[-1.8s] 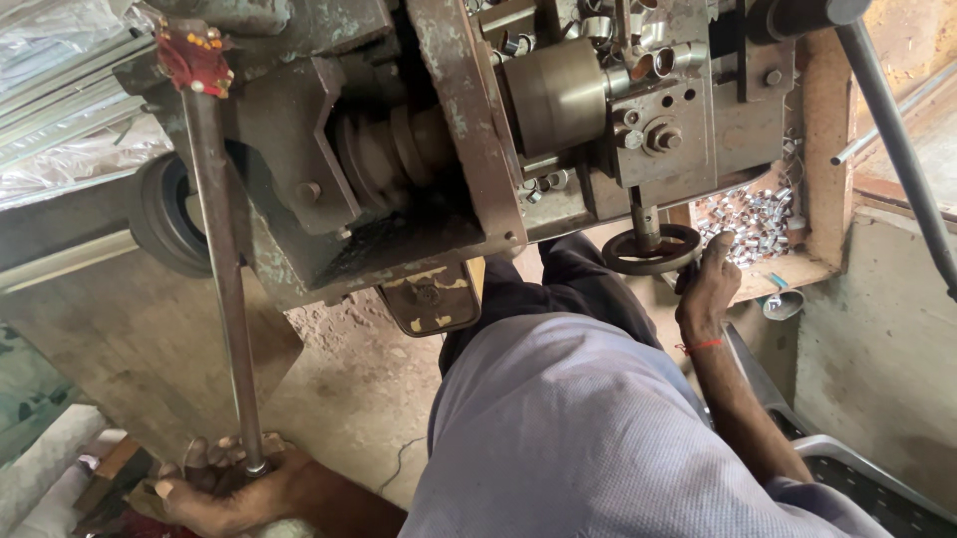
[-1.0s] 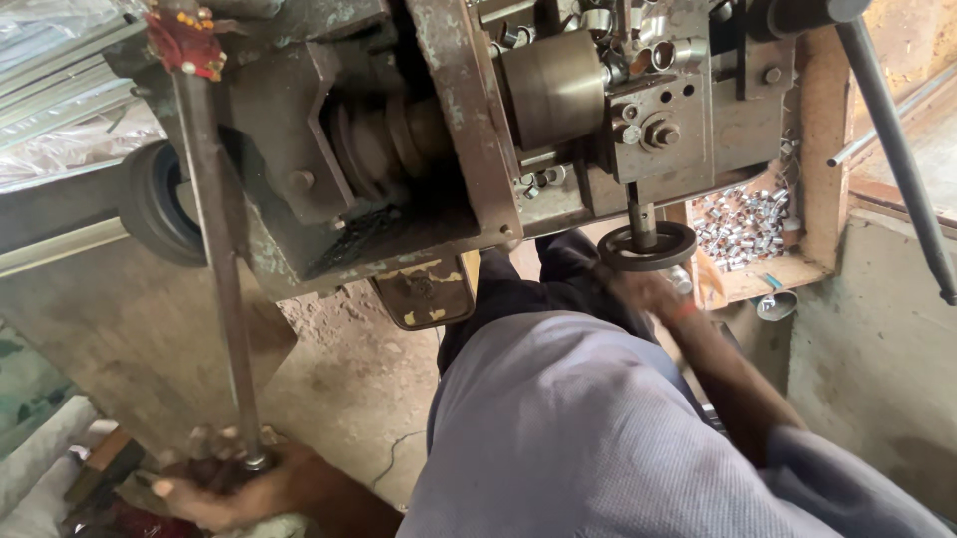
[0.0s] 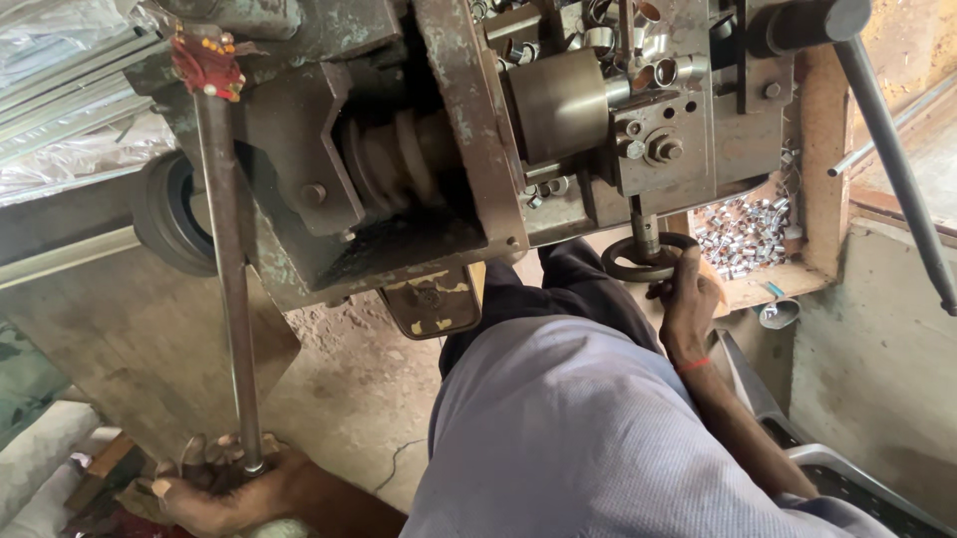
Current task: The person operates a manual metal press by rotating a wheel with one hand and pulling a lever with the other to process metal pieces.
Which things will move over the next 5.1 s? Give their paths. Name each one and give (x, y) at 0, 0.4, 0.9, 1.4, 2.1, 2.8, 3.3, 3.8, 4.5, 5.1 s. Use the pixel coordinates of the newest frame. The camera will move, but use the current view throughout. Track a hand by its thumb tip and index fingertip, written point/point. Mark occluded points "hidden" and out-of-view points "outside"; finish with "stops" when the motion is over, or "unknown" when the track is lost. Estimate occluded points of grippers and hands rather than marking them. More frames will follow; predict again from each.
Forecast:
left hand: (226, 441)/(168, 486) (237, 434)/(164, 485) (231, 437)/(172, 482) (236, 443)/(179, 489) (220, 443)/(162, 489) (239, 430)/(163, 486) (217, 450)/(167, 487) (176, 506)/(153, 496) (165, 500)/(151, 477) (195, 470)/(151, 484)
right hand: (695, 256)/(658, 258) (726, 246)/(680, 281) (623, 267)/(624, 273) (610, 279)/(605, 271) (619, 266)/(624, 252) (729, 248)/(679, 277) (616, 277)/(617, 288) (604, 283)/(603, 277) (630, 251)/(628, 247) (724, 248)/(676, 278)

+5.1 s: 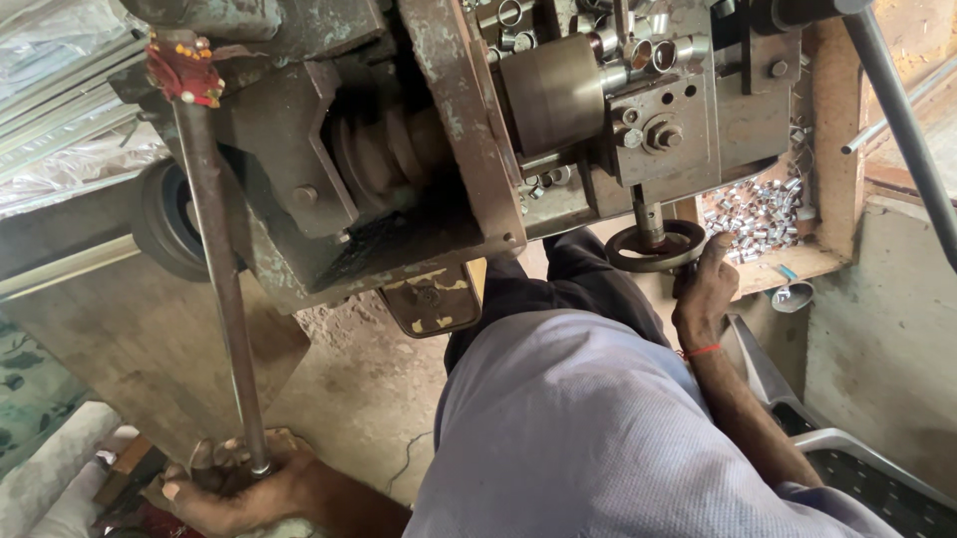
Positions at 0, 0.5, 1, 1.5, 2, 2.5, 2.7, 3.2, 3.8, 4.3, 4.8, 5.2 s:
left hand: (200, 471)/(158, 484) (170, 491)/(171, 456) (199, 462)/(145, 507) (224, 451)/(171, 490) (189, 468)/(147, 490) (174, 485)/(164, 469) (181, 487)/(148, 481) (167, 486)/(134, 498) (177, 500)/(168, 480) (228, 442)/(164, 492) (170, 493)/(163, 464) (209, 456)/(155, 487)
right hand: (730, 235)/(681, 266) (714, 240)/(678, 265) (663, 275)/(652, 278) (607, 270)/(607, 266) (641, 266)/(629, 269) (730, 234)/(684, 277) (734, 230)/(686, 270) (615, 258)/(616, 248) (635, 262)/(629, 242) (617, 264)/(618, 265) (729, 231)/(679, 265) (732, 231)/(688, 272)

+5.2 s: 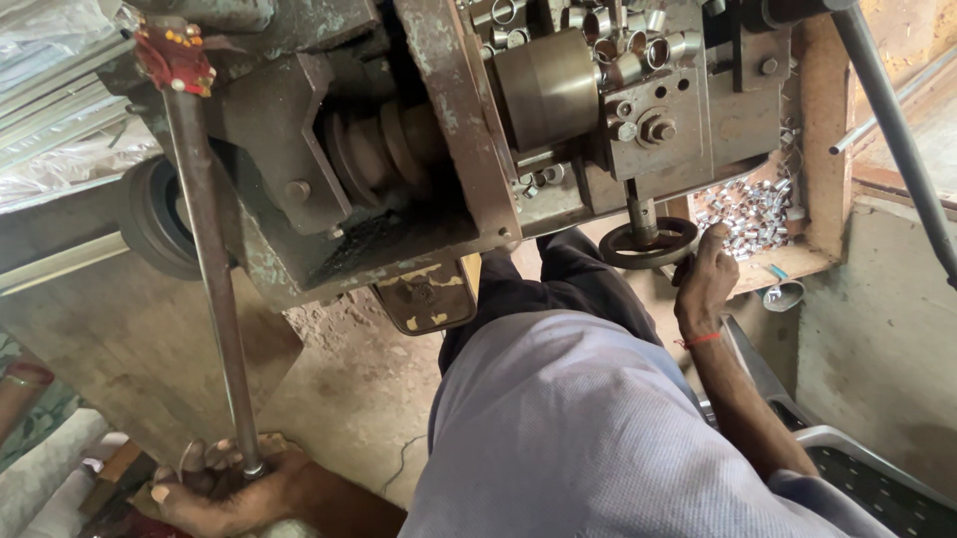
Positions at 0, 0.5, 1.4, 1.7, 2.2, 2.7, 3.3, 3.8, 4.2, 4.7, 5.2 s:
left hand: (198, 456)/(143, 487) (237, 428)/(156, 485) (215, 441)/(157, 485) (210, 441)/(149, 487) (230, 435)/(162, 486) (225, 437)/(166, 482) (197, 470)/(139, 505) (228, 438)/(165, 487) (233, 437)/(160, 479) (226, 435)/(160, 482) (228, 430)/(156, 484)
right hand: (724, 230)/(681, 271) (672, 253)/(659, 252) (615, 252)/(621, 241) (687, 243)/(650, 260) (730, 229)/(684, 267) (607, 245)/(613, 240) (642, 250)/(634, 241) (603, 273)/(609, 265) (712, 237)/(665, 237) (673, 246)/(649, 272) (636, 291)/(613, 287)

